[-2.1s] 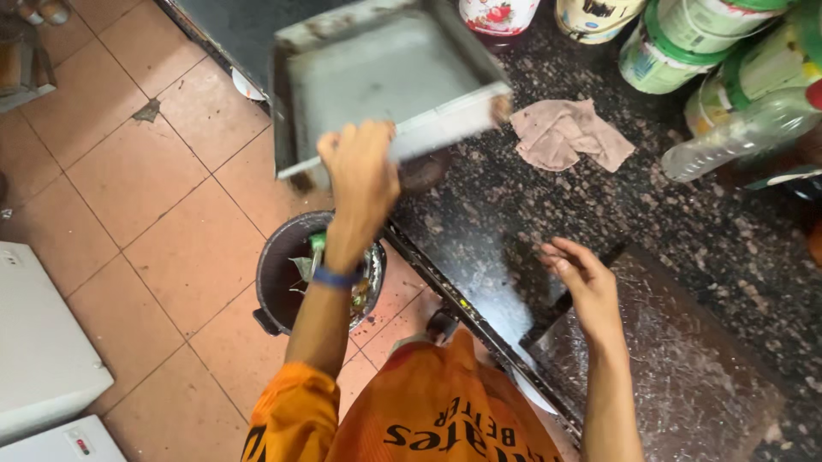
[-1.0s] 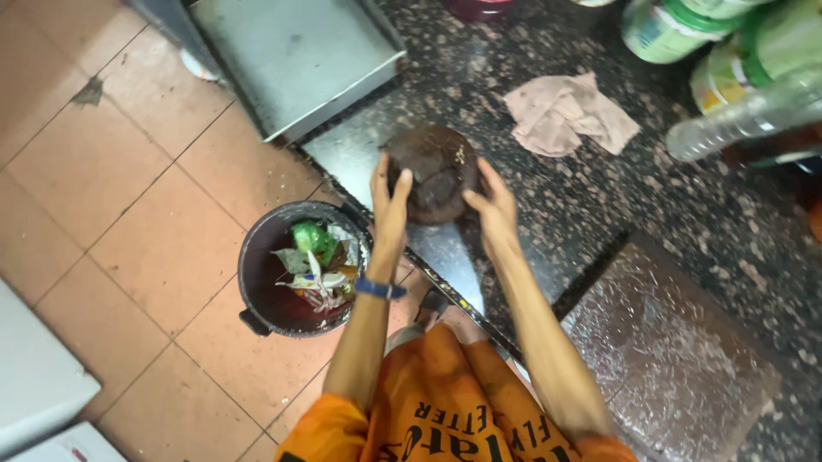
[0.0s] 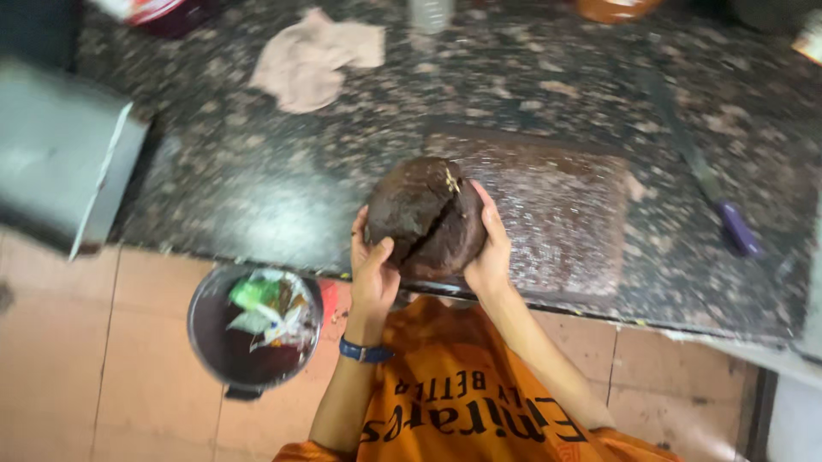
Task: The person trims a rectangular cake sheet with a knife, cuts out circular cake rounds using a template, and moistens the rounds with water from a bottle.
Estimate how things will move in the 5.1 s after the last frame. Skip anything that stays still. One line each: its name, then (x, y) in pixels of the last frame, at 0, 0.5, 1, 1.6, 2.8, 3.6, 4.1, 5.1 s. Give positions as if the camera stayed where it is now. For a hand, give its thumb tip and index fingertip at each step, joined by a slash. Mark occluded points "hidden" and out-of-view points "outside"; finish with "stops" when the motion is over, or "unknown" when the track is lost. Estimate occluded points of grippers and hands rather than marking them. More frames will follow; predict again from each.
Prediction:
round chocolate cake: (425, 217) (333, 205) (322, 210) (341, 235) stops
brown baking paper liner: (532, 218) (532, 218) (532, 218) (532, 218) (573, 244) (582, 230) (684, 257) (518, 240)
left hand: (390, 243)/(370, 208) (317, 226)/(294, 212) (294, 233)/(279, 220) (475, 238)/(469, 207) (519, 226)/(516, 224) (596, 292)/(587, 280) (556, 261)/(551, 219) (483, 263)/(485, 235)
right hand: (490, 206)/(472, 184) (387, 169)/(381, 162) (358, 222)/(364, 183) (569, 203)/(578, 182) (517, 229)/(508, 200) (556, 272)/(557, 258) (805, 293)/(813, 291) (515, 242)/(510, 223)

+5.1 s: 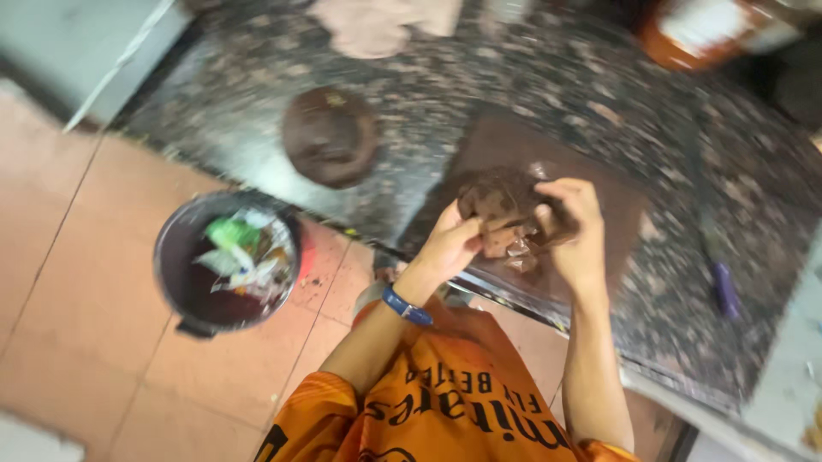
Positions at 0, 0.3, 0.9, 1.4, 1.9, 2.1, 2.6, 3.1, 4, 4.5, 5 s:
rectangular chocolate cake sheet: (533, 212) (533, 212) (533, 212) (571, 238) (571, 239) (633, 212) (546, 203) (540, 202) (540, 192) stops
brown baking paper liner: (511, 216) (372, 225) (237, 224) stops
long knife with purple handle: (713, 237) (713, 237) (713, 237) (713, 237) (713, 237) (713, 237) (713, 237) (713, 237) (710, 262) (683, 243) (673, 253)
left hand: (488, 220)/(497, 194) (322, 254)/(288, 230) (267, 261)/(263, 247) (492, 206)/(494, 189) (486, 188)/(512, 193) (563, 208)/(598, 176) (528, 238)/(527, 205) (459, 169)/(465, 161) (631, 269)/(657, 239) (658, 223)/(680, 196) (657, 223)/(678, 195)
right hand: (534, 209)/(539, 188) (345, 277)/(303, 250) (319, 241)/(308, 219) (598, 270)/(619, 251) (550, 244)/(581, 213) (645, 257)/(683, 195) (646, 291)/(631, 271) (615, 268)/(626, 250) (681, 298)/(695, 299) (624, 304)/(660, 282) (629, 292)/(670, 265)

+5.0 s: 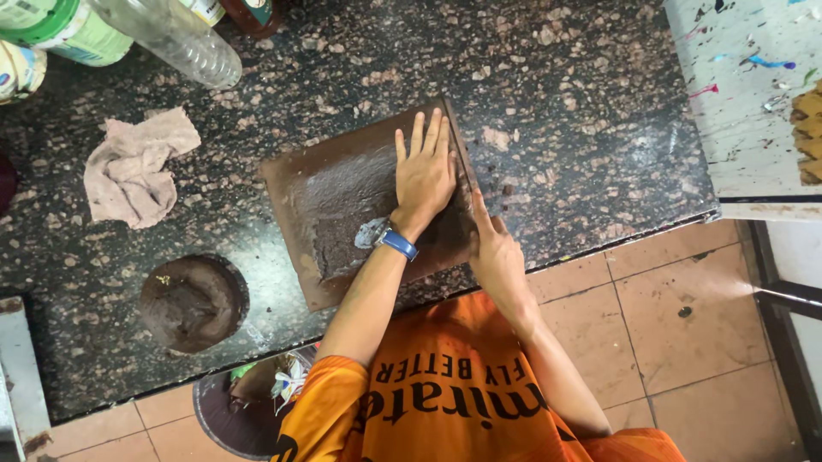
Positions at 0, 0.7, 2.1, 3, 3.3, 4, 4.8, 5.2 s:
long knife with purple handle: (467, 180) (465, 172) (467, 201) (489, 241) (527, 181) (469, 170) (471, 187) (482, 224)
narrow chocolate cake strip: hidden hidden hidden (468, 178) (503, 122) (523, 145) stops
left hand: (452, 155)/(444, 119) (450, 153)/(441, 119) (447, 156)/(434, 121) (446, 161)/(434, 127) (457, 198)/(443, 157) (455, 203)/(435, 165) (456, 203)/(438, 163) (460, 205)/(442, 165)
right hand: (475, 234)/(479, 188) (474, 220)/(476, 174) (487, 276)/(486, 220) (507, 301)/(513, 265) (528, 253)/(539, 213) (500, 237)/(493, 248) (496, 251)/(498, 270) (509, 275)/(511, 288)

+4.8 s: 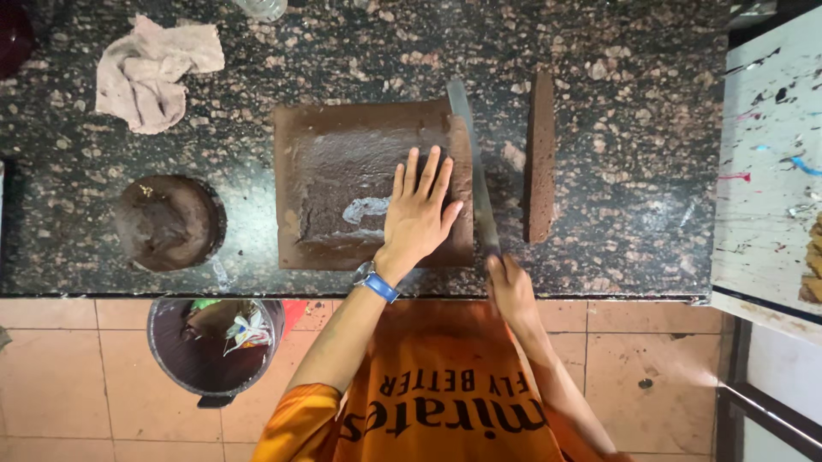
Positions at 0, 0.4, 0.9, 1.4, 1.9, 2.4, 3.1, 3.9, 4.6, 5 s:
long knife with purple handle: (479, 190) (485, 227) (477, 240) (440, 228) (408, 224) (402, 208) (377, 232) (363, 252) (296, 246) (454, 276)
left hand: (460, 201)/(450, 157) (464, 204)/(453, 160) (462, 205)/(449, 160) (458, 207)/(443, 163) (386, 217)/(372, 176) (371, 209)/(354, 171) (364, 205)/(345, 167) (364, 204)/(341, 166) (369, 200)/(339, 166) (266, 219)/(247, 196)
right hand: (491, 255)/(488, 274) (499, 281)/(498, 294) (490, 300)/(487, 315) (451, 287)/(448, 308) (420, 279)/(418, 300) (416, 273)/(412, 293) (391, 285)/(391, 304) (388, 299)/(392, 312) (373, 285)/(388, 295) (500, 298)/(498, 310)

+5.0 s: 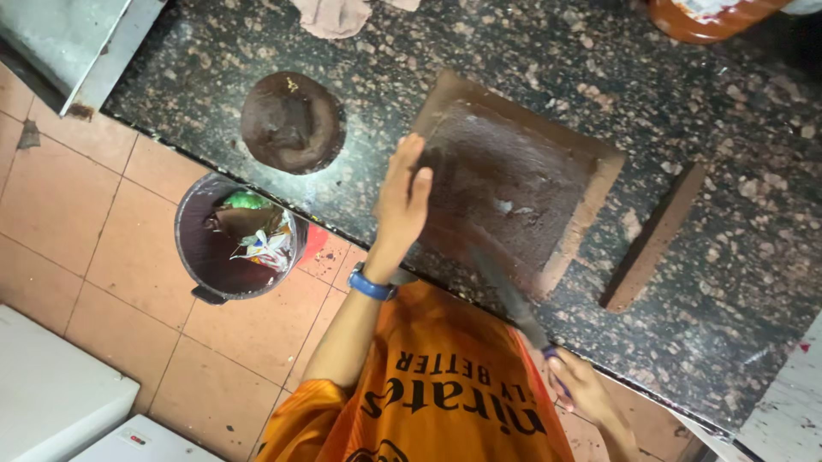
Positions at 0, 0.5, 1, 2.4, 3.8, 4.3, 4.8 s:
round chocolate cake: (292, 122) (292, 122) (292, 122) (292, 122) (350, 175) (487, 250) (501, 259)
long knife with purple handle: (520, 314) (462, 244) (530, 277) hidden (574, 225) stops
thin dark cake crust slice: (498, 190) (455, 133) (407, 114) (144, 272) (236, 243) stops
left hand: (427, 173)/(420, 142) (426, 142)/(420, 101) (358, 122)/(385, 111) (140, 288)/(132, 306) (265, 181)/(297, 149) (435, 214)/(459, 200) (434, 220)/(460, 208)
right hand: (553, 358)/(543, 367) (471, 304)/(486, 275) (562, 354)/(571, 320) (148, 244)/(157, 236) (385, 222)/(422, 179) (500, 298)/(535, 271) (525, 309)/(552, 285)

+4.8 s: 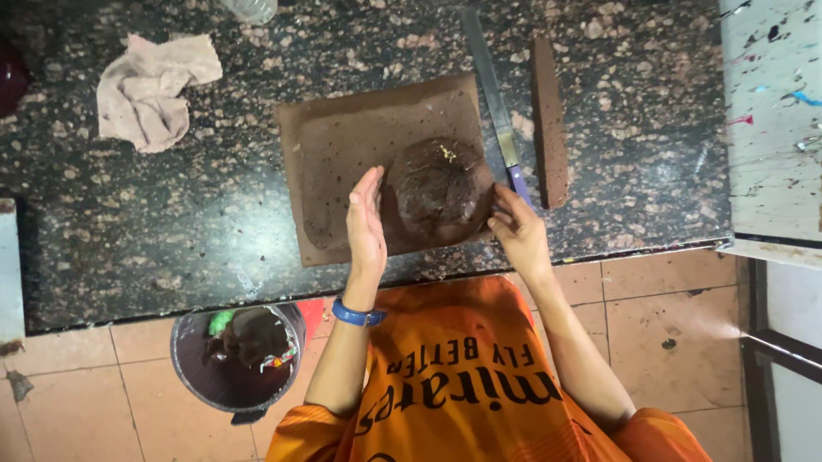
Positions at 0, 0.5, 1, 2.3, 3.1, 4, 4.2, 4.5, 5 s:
long knife with purple handle: (498, 115) (498, 115) (499, 133) (546, 201) (554, 211) (542, 165) (532, 155) (519, 138) (509, 125)
left hand: (354, 196)/(376, 171) (371, 200)/(386, 179) (429, 212)/(397, 174) (494, 209)/(484, 177) (495, 208)/(488, 169) (502, 210)/(493, 171) (503, 208)/(494, 170) (501, 199)/(494, 166) (497, 198)/(495, 162)
right hand: (491, 221)/(499, 184) (494, 222)/(503, 187) (520, 216)/(523, 187) (650, 245)/(626, 264) (621, 238)/(629, 272) (578, 187)/(619, 202) (560, 169)/(601, 178) (539, 152)/(579, 151) (522, 112)/(555, 119)

